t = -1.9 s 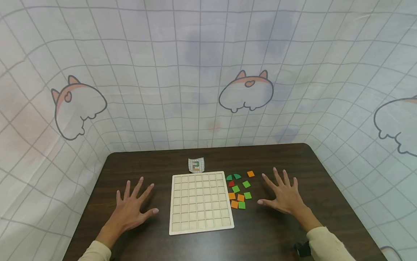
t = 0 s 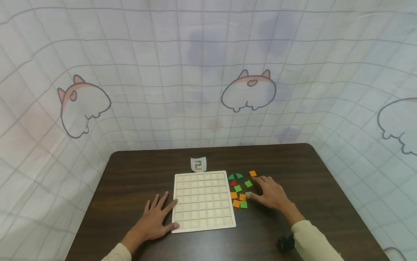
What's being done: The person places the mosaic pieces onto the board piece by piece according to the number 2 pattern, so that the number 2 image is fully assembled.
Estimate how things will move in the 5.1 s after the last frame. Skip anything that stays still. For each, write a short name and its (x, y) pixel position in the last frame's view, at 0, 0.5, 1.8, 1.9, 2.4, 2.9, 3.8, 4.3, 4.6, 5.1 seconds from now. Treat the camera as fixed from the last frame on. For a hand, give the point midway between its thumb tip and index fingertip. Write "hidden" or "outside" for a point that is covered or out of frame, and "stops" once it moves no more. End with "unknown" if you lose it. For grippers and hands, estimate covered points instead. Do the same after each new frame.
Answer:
dark green quarter-circle tile: (239, 176) (239, 176) (238, 176) (238, 176) (238, 176) (238, 176) (233, 176) (220, 178) (215, 181) (212, 182)
right hand: (248, 184) (244, 180) (236, 174) (236, 174) (235, 175) (234, 175) (231, 175) (219, 178) (214, 181) (210, 181)

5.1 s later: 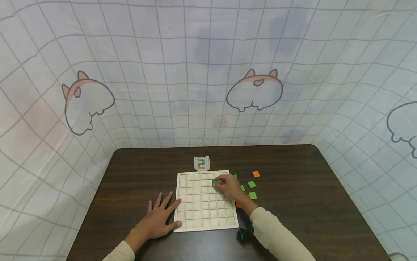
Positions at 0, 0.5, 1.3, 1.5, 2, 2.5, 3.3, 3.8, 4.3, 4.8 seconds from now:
right hand: (213, 180) (211, 180) (210, 180) (210, 180) (211, 179) (210, 180) (217, 177) (233, 181) (250, 181) (250, 182)

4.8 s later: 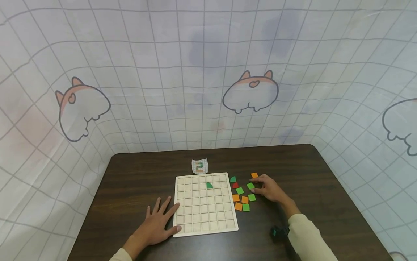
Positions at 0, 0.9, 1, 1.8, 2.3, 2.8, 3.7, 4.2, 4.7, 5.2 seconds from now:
light green square tile: (250, 186) (250, 186) (250, 186) (245, 181) (231, 180) (216, 182) (206, 184) (204, 184) stops
right hand: (249, 183) (248, 185) (248, 184) (243, 180) (230, 178) (217, 179) (206, 182) (204, 182) stops

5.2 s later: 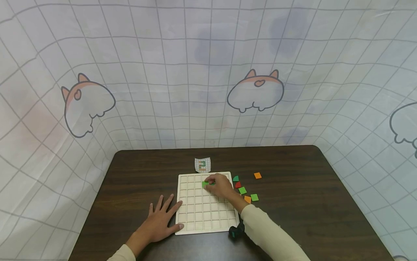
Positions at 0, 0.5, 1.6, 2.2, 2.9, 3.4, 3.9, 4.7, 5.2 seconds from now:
orange square tile: (257, 175) (257, 175) (257, 175) (257, 175) (257, 176) (257, 177) (258, 176) (250, 175) (239, 173)
right hand: (204, 182) (204, 182) (232, 175) (253, 172) (254, 174) (254, 175) (255, 174) (246, 174) (237, 172)

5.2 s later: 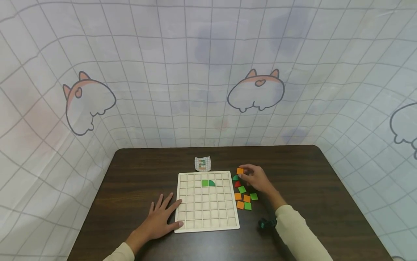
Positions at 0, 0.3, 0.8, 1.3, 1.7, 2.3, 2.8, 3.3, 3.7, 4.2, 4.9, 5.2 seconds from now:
orange square tile: (240, 171) (235, 171) (220, 172) (209, 177) (202, 180) (199, 183) stops
right hand: (237, 170) (232, 170) (218, 171) (208, 175) (201, 178) (198, 181) (197, 181) (197, 182) (197, 182) (204, 181) (230, 181) (240, 183)

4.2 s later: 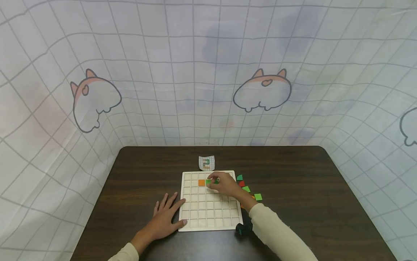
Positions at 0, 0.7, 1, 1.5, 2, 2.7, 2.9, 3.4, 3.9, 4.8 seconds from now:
light green square tile: (258, 196) (258, 196) (258, 196) (258, 196) (258, 196) (258, 197) (257, 197) (259, 195) (260, 192) (245, 188)
right hand: (207, 180) (234, 181) (244, 183) (253, 187) (255, 193) (255, 194) (255, 194) (256, 193) (256, 191) (244, 187)

